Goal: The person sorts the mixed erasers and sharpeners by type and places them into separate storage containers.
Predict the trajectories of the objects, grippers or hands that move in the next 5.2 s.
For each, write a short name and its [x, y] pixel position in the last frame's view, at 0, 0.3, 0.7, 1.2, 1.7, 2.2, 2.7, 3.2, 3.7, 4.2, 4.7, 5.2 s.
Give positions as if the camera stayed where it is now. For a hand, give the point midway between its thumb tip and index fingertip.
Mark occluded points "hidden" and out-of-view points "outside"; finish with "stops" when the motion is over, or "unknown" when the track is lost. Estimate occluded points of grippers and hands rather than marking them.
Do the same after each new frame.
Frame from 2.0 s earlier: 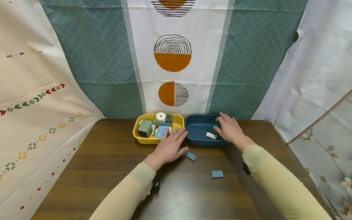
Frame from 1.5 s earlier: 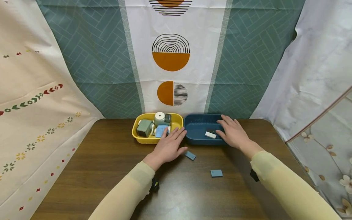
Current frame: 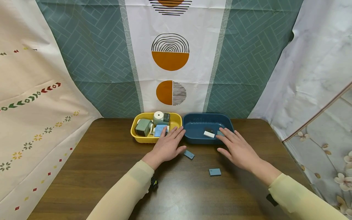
small blue eraser: [215, 172] [215, 172] [215, 172] [215, 172] [215, 172] [215, 172] [215, 172] [215, 172] [215, 172] [215, 172] [215, 169] [218, 158]
right hand: [216, 143] [217, 148] [218, 154] [218, 162] [217, 166] [217, 170] [217, 171] [217, 173] [217, 174] [217, 174] [217, 170] [219, 161]

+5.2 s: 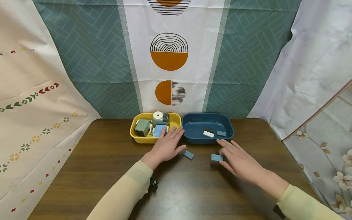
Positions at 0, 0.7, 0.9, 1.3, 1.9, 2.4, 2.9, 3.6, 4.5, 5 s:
small blue eraser: [217, 158] [217, 140] [216, 136] [216, 131] [216, 123] [215, 122] [215, 121] [215, 121] [218, 125] [218, 125]
right hand: [219, 161] [219, 143] [219, 139] [219, 134] [218, 127] [217, 125] [218, 124] [218, 123] [219, 123] [217, 126]

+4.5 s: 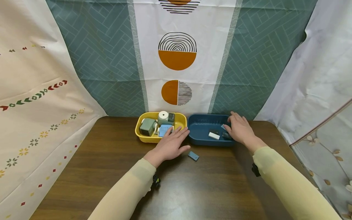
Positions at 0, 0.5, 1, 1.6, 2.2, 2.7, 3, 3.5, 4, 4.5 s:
right hand: [225, 125] [223, 128] [218, 132] [211, 139] [205, 148] [201, 155] [198, 156] [196, 158] stops

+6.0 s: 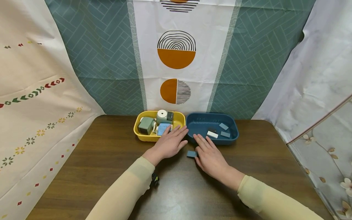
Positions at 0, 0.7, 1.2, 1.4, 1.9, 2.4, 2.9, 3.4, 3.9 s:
small blue eraser: [192, 154] [201, 152] [210, 143] [213, 136] [217, 127] [217, 123] stops
right hand: [195, 156] [204, 155] [214, 145] [218, 139] [221, 130] [220, 125] [220, 124] unknown

